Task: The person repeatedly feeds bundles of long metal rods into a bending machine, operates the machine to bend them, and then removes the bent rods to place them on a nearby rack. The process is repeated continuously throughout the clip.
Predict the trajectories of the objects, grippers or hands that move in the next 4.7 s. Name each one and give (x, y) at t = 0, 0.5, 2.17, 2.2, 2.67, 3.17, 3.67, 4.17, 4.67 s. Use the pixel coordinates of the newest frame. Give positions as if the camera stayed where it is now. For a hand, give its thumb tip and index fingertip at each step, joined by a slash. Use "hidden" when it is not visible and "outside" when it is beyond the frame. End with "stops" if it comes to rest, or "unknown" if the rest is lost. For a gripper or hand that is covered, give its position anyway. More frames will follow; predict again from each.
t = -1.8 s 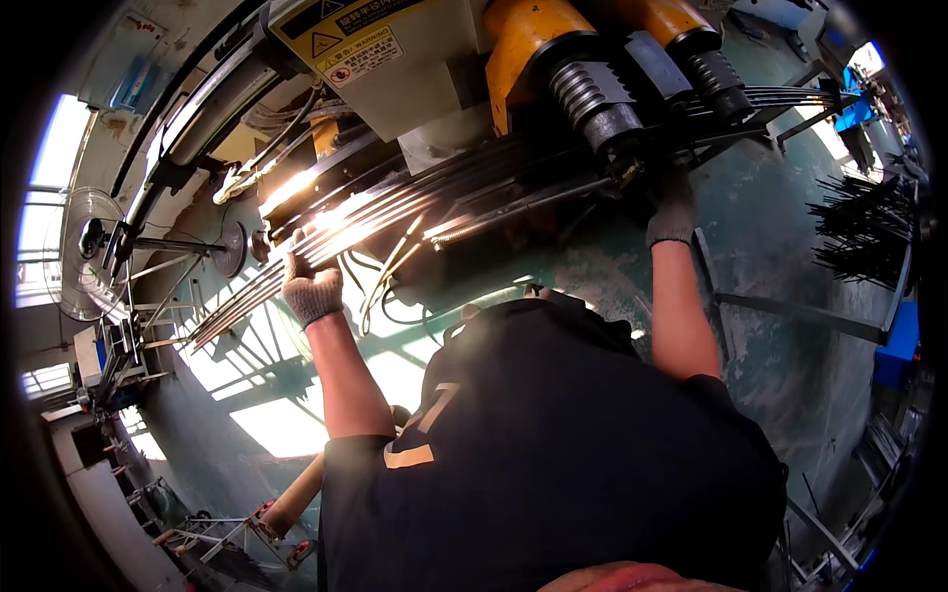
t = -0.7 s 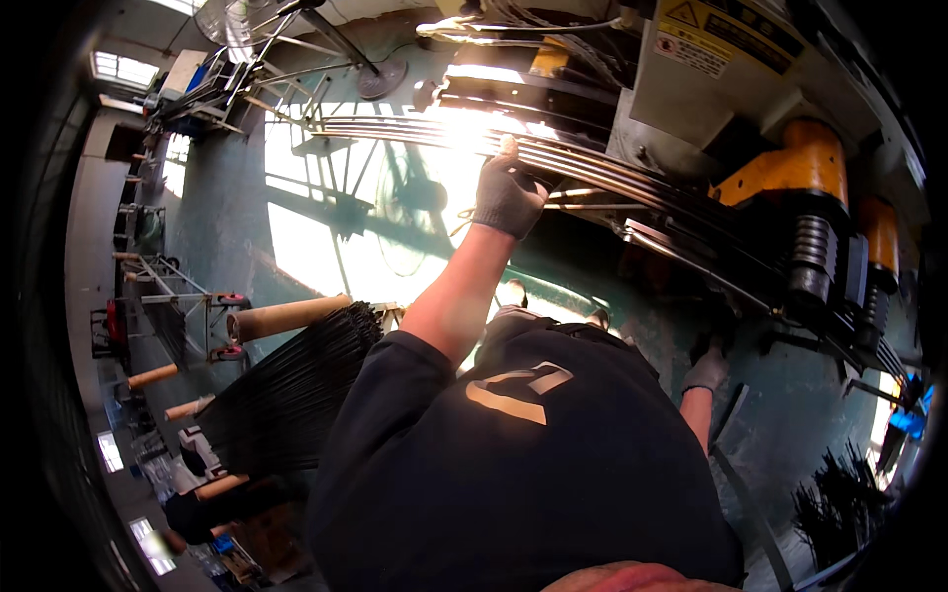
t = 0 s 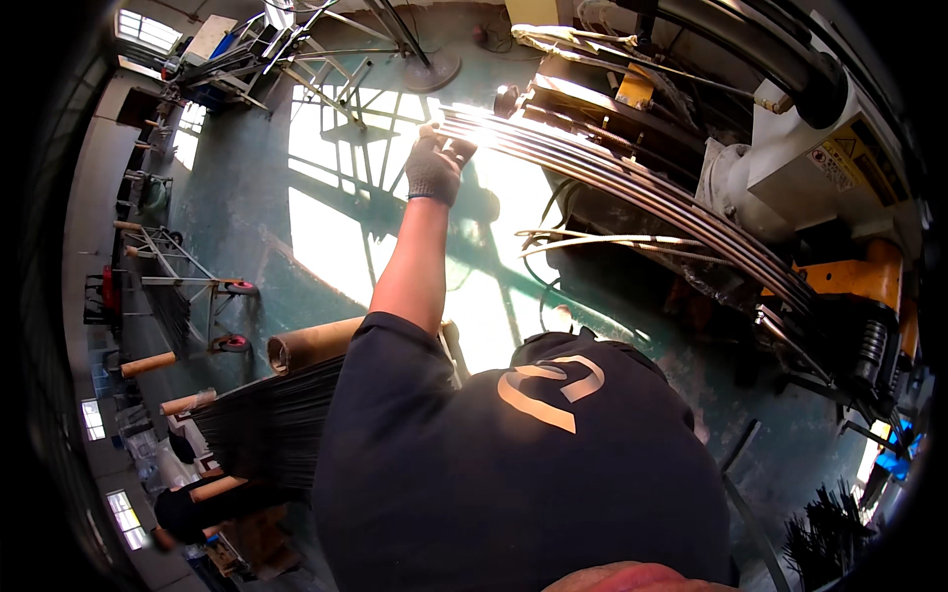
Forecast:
bundle of long dark metal rods: (718, 237) (718, 226) (827, 313) (827, 313) (827, 313) (827, 313) (827, 313) (827, 313) (823, 320)
left hand: (427, 125)/(439, 120) (450, 115)/(460, 106) (560, 290)/(567, 281) (574, 312)/(581, 299) (615, 286)/(612, 286) (628, 307)/(627, 305) (637, 311)/(637, 311) (658, 271)/(658, 269) unknown
right hand: (698, 412)/(691, 421) (713, 380)/(707, 391) (695, 377)/(696, 376) (697, 375)/(700, 374) (723, 390)/(718, 388) unknown

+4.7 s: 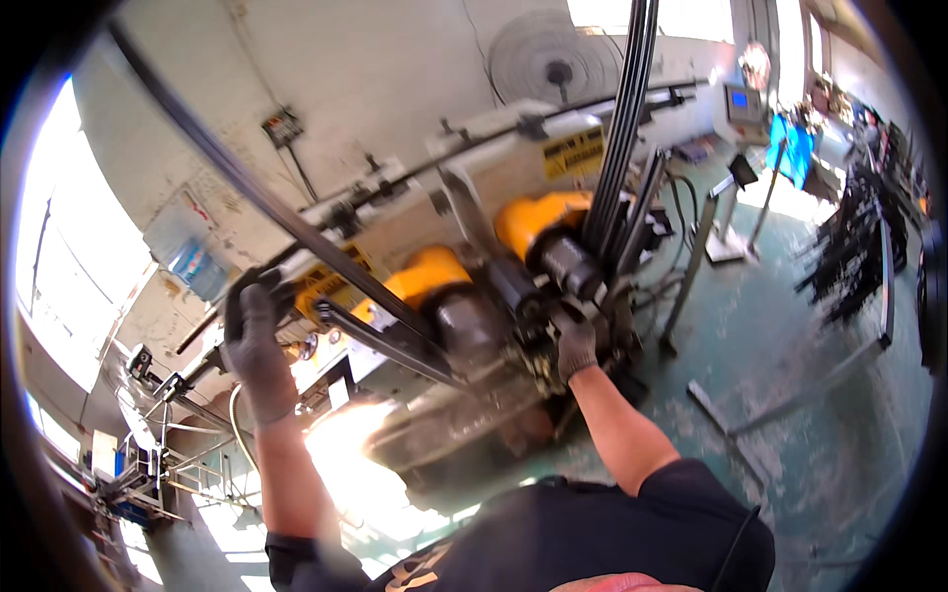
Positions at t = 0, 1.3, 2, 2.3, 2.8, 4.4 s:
bundle of long dark metal rods: (526, 333) (528, 328) (528, 333) (533, 333) (529, 334) (535, 418)
left hand: (256, 285)/(267, 267) (375, 144)/(368, 150) (367, 144)/(352, 154) (369, 144)/(356, 149) (376, 142)/(364, 150) (250, 571)/(239, 570)
right hand: (560, 305)/(558, 298) (551, 275)/(555, 269) (551, 280)/(550, 274) (556, 290)/(553, 285) (557, 292)/(552, 286) (554, 327)/(535, 340)

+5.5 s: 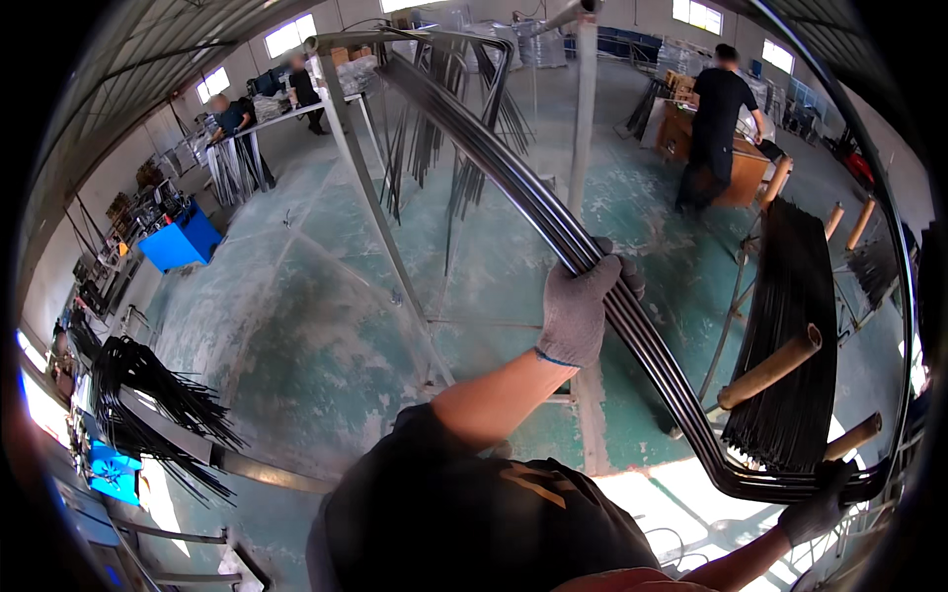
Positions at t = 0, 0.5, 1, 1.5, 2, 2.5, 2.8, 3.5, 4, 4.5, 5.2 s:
bundle of long dark metal rods: (778, 487) (649, 176) (424, 179) hidden hidden hidden hidden hidden hidden hidden hidden
bundle of long dark metal rods: hidden hidden hidden hidden hidden hidden hidden (818, 389) (816, 405) (801, 438) outside
left hand: (613, 265)/(611, 249) (419, 162)/(429, 157) (390, 200)/(402, 199) (638, 354)/(637, 358) (811, 317)/(809, 312) (812, 334)/(808, 332) (812, 331)/(809, 331) (831, 373)/(833, 372) (811, 409)/(807, 415) (812, 425)/(811, 427) (831, 563)/(832, 569)
right hand: (852, 463)/(841, 463) (634, 20)/(642, 9) (475, 251)/(475, 234) (756, 428)/(766, 431) (788, 455)/(797, 464) (797, 453)/(816, 461) (790, 451)/(802, 460) (800, 449)/(796, 455) (801, 467)/(793, 483) (726, 576)/(725, 584) outside

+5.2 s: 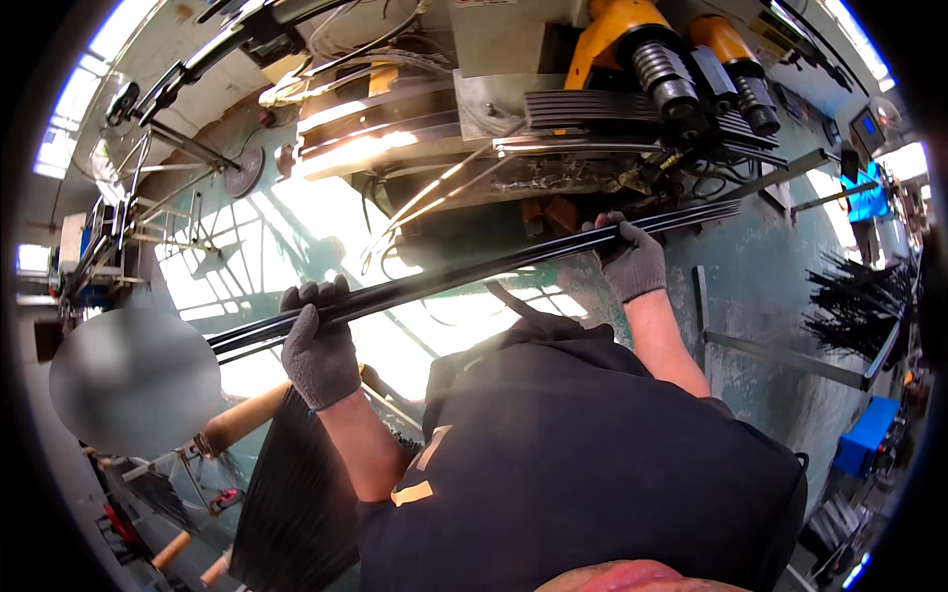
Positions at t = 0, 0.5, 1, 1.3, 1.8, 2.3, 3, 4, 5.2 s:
bundle of long dark metal rods: (467, 274) (565, 160) (602, 119) (589, 115) (582, 119) (586, 119) (580, 127) (459, 133) (409, 126)
left hand: (306, 313)/(292, 288) (244, 188)/(258, 180) (296, 154)/(310, 149) (349, 149)/(361, 145) (380, 125)/(387, 116) (381, 121)/(393, 114) (377, 126)/(390, 119) (212, 202)/(226, 187) (211, 202)/(218, 190)
right hand: (626, 227)/(619, 218) (737, 177)/(733, 171) (729, 128)/(722, 126) (722, 118)/(711, 113) (703, 117)/(696, 122) (690, 128)/(694, 128) (707, 173)/(699, 170) (644, 246)/(636, 252) (580, 249)/(577, 260)

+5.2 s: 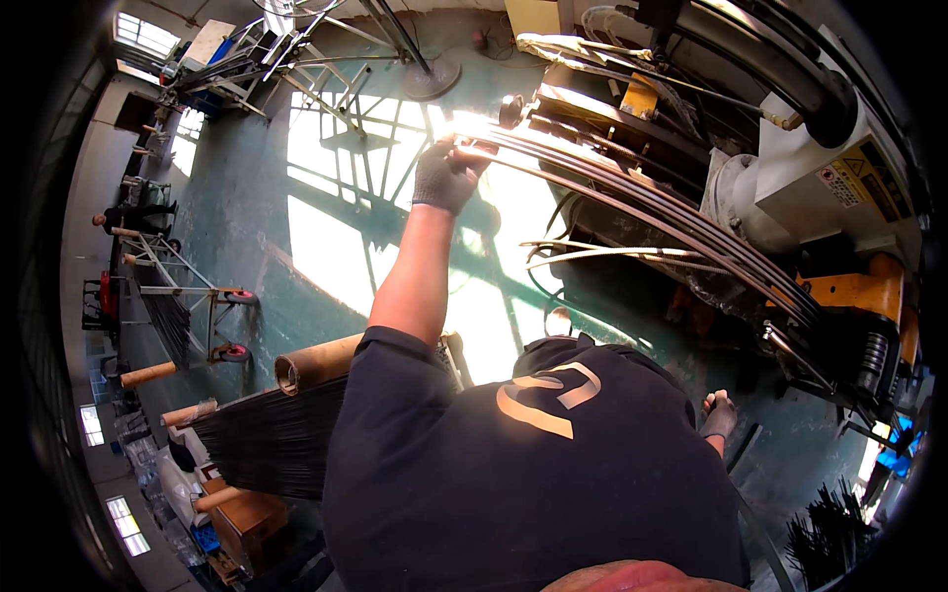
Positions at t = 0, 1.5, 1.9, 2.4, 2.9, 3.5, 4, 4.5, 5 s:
bundle of long dark metal rods: (718, 240) (741, 269) (838, 319) stops
left hand: (450, 131)/(464, 122) (440, 126)/(454, 121) (402, 170)/(420, 173) (615, 322)/(622, 316) (621, 339)/(614, 337) (637, 370)/(634, 371) (691, 316)/(690, 322) (868, 285)/(864, 281) unknown
right hand: (722, 391)/(715, 398) (691, 395)/(695, 396) (699, 397)/(698, 395) (752, 381)/(753, 375) (708, 425)/(706, 424) (720, 420)/(721, 417) (741, 419)/(746, 413) (820, 396)/(818, 388) (855, 364)/(853, 351)

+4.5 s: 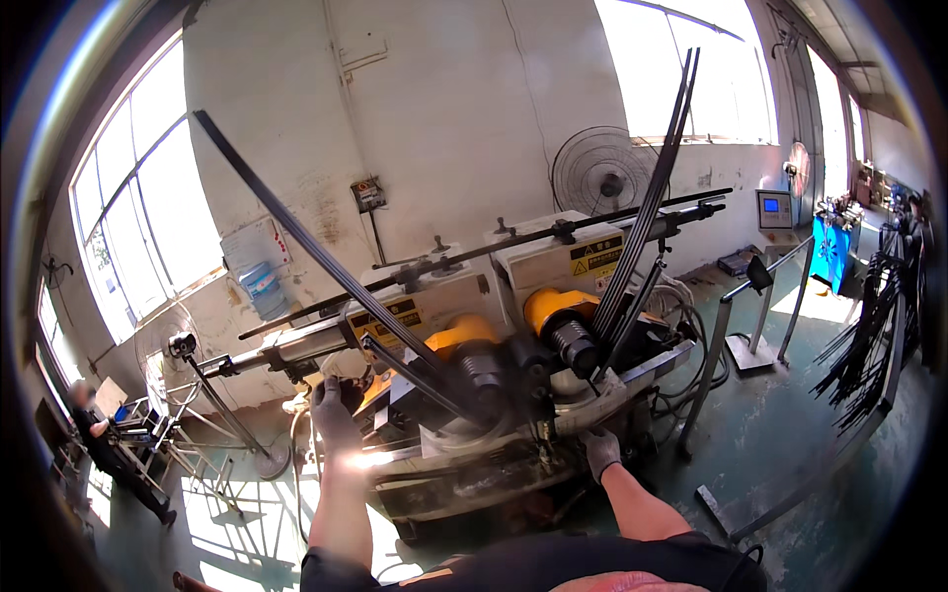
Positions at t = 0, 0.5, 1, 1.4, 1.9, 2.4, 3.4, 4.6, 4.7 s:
bundle of long dark metal rods: (533, 392) (533, 392) (530, 403) (533, 398) (526, 401) (534, 398) (530, 399) (544, 456) (532, 467)
left hand: (330, 377)/(337, 377) (397, 265)/(400, 268) (416, 244)/(409, 252) (421, 225)/(408, 230) (426, 231)/(415, 236) (423, 227)/(416, 236) (421, 238)/(411, 240) (340, 426)/(329, 420) (315, 464)/(307, 461)
right hand: (583, 433)/(582, 432) (572, 383)/(572, 381) (553, 371)/(549, 367) (550, 367)/(544, 364) (547, 368)/(540, 366) (550, 383)/(549, 369) (558, 369)/(552, 368) (564, 416)/(559, 417) (546, 418)/(539, 422)

